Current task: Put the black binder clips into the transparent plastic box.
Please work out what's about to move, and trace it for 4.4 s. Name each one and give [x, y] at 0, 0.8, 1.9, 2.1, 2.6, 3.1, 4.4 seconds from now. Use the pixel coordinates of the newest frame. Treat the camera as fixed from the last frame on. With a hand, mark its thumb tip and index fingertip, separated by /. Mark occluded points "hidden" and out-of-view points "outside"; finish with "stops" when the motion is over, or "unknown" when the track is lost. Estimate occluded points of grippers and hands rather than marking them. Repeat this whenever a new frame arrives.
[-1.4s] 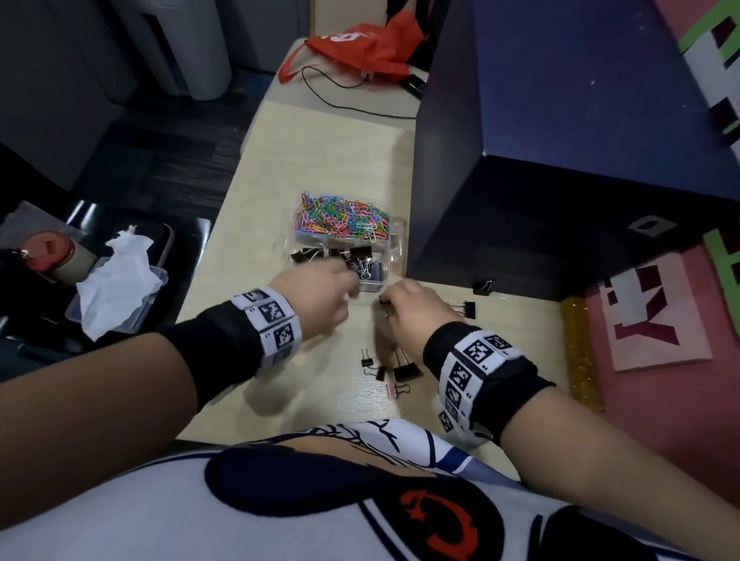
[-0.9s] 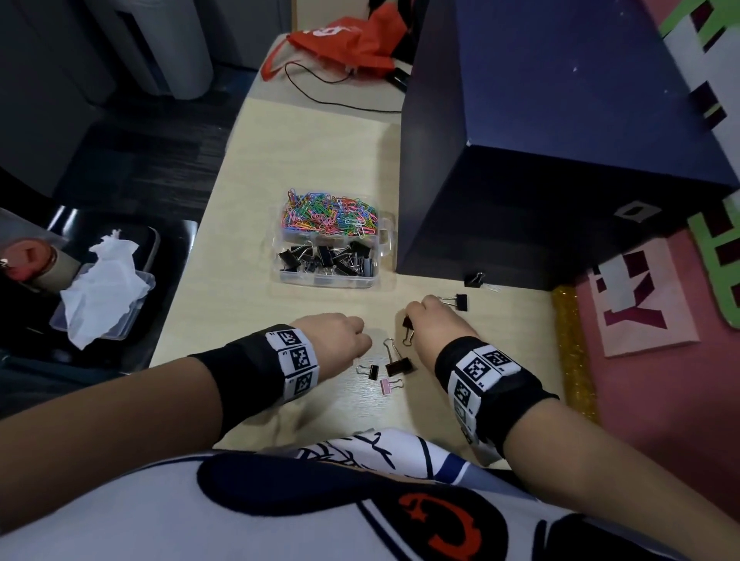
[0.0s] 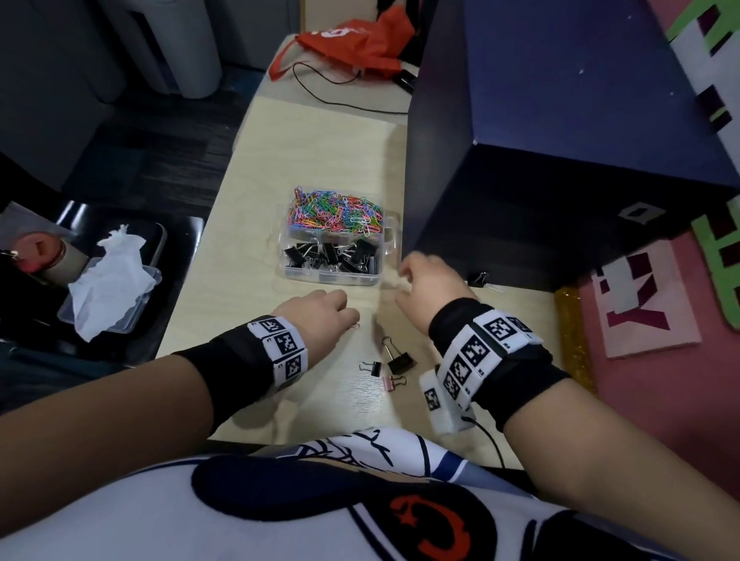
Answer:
transparent plastic box of clips: [334, 237] [334, 237] [334, 237] [336, 238] [340, 255] [342, 260] [346, 253]
large black binder clip: [400, 361] [394, 355] [413, 322] [410, 321] [370, 268] hidden hidden
small pink binder clip: [392, 383] [392, 383] [392, 383] [392, 383] [392, 383] [427, 359] hidden
left hand: [336, 329]/[350, 314] [330, 262]/[328, 241] [337, 278]/[337, 268] [311, 268]/[314, 251] [345, 301]/[337, 299] [394, 370]/[431, 357] [356, 284]/[362, 269]
right hand: [402, 285]/[400, 268] [385, 368]/[383, 336] [411, 334]/[408, 320] [404, 329]/[403, 314] [384, 264]/[392, 250] [460, 307]/[480, 273] [425, 325]/[439, 306]

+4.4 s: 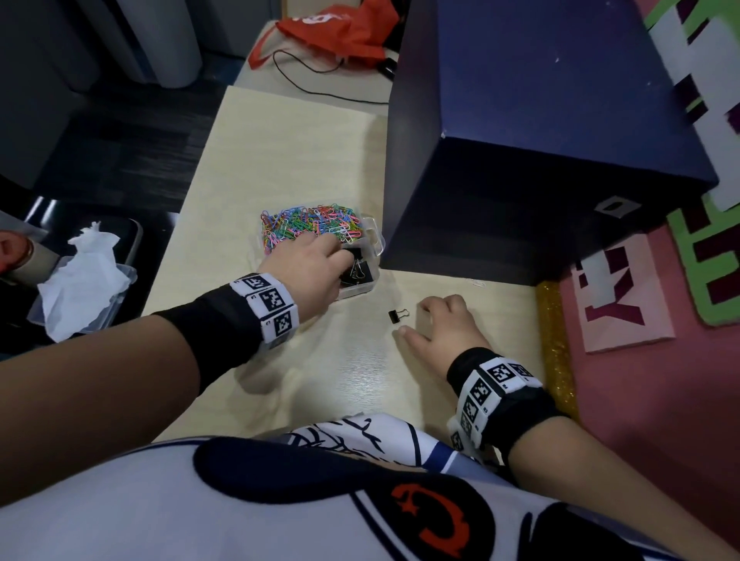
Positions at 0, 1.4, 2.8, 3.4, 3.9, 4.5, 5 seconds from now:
transparent plastic box of clips: [321, 250] [318, 258] [319, 259] [325, 269] [328, 283] [354, 321] [361, 322]
small black binder clip: [397, 316] [417, 346] [393, 314] hidden hidden hidden hidden
left hand: [331, 282]/[338, 266] [360, 411]/[370, 388] [307, 307]/[306, 303] [297, 295]/[304, 272] [286, 248]/[275, 229] [304, 300]/[291, 324] [310, 303]/[298, 332]
right hand: [404, 323]/[419, 302] [418, 348]/[410, 339] [385, 321]/[390, 306] [439, 300]/[463, 281] [459, 326]/[448, 312] [432, 308]/[441, 309] [406, 306]/[420, 295]

